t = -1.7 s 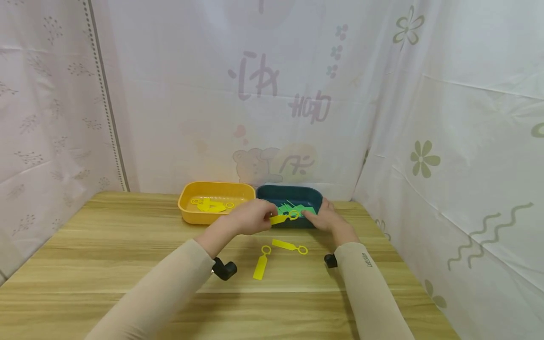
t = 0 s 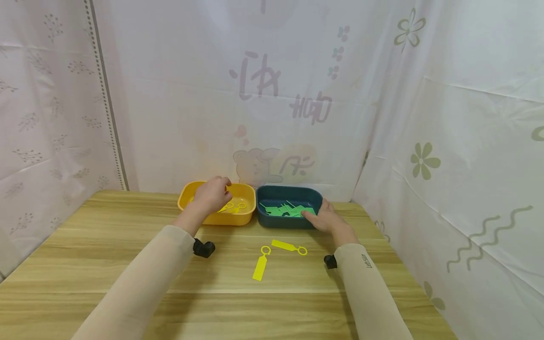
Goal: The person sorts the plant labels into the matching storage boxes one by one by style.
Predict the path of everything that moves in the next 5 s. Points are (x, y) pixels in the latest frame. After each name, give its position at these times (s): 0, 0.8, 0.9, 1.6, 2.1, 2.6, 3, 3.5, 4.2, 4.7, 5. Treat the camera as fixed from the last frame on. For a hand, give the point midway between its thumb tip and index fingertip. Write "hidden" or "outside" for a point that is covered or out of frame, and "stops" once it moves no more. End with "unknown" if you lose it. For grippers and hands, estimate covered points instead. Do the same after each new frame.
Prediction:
yellow plant label with ring: (288, 246) (288, 246) (288, 246) (288, 246) (290, 247) (291, 247) (291, 252) (292, 249) (285, 214) (243, 180) (221, 180)
left hand: (239, 190) (256, 199) (261, 202) (289, 229) (295, 246) (294, 250) (295, 253) (295, 251) (286, 215) (248, 182) (226, 184)

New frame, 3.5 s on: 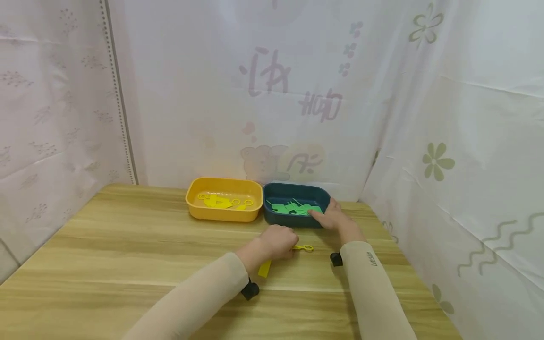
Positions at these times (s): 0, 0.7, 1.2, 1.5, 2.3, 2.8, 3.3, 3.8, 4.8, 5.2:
yellow plant label with ring: (298, 247) (292, 212) (251, 177) (229, 177) hidden hidden hidden hidden hidden hidden
left hand: (301, 249) (293, 213) (255, 180) (234, 181) (233, 192) (253, 204) (268, 227) (271, 255) (270, 263) (273, 261)

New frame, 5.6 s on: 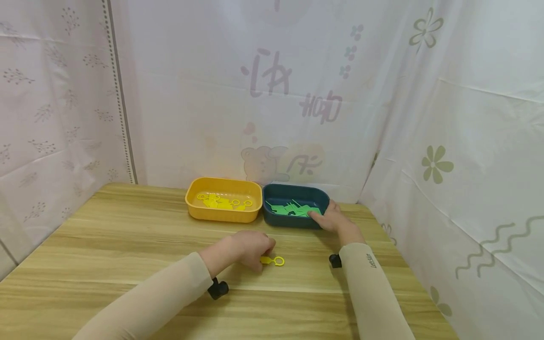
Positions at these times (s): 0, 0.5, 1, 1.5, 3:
yellow plant label with ring: (267, 260) (268, 259) (268, 259) (267, 254) (254, 179)
left hand: (273, 262) (274, 262) (274, 260) (273, 256) (259, 185)

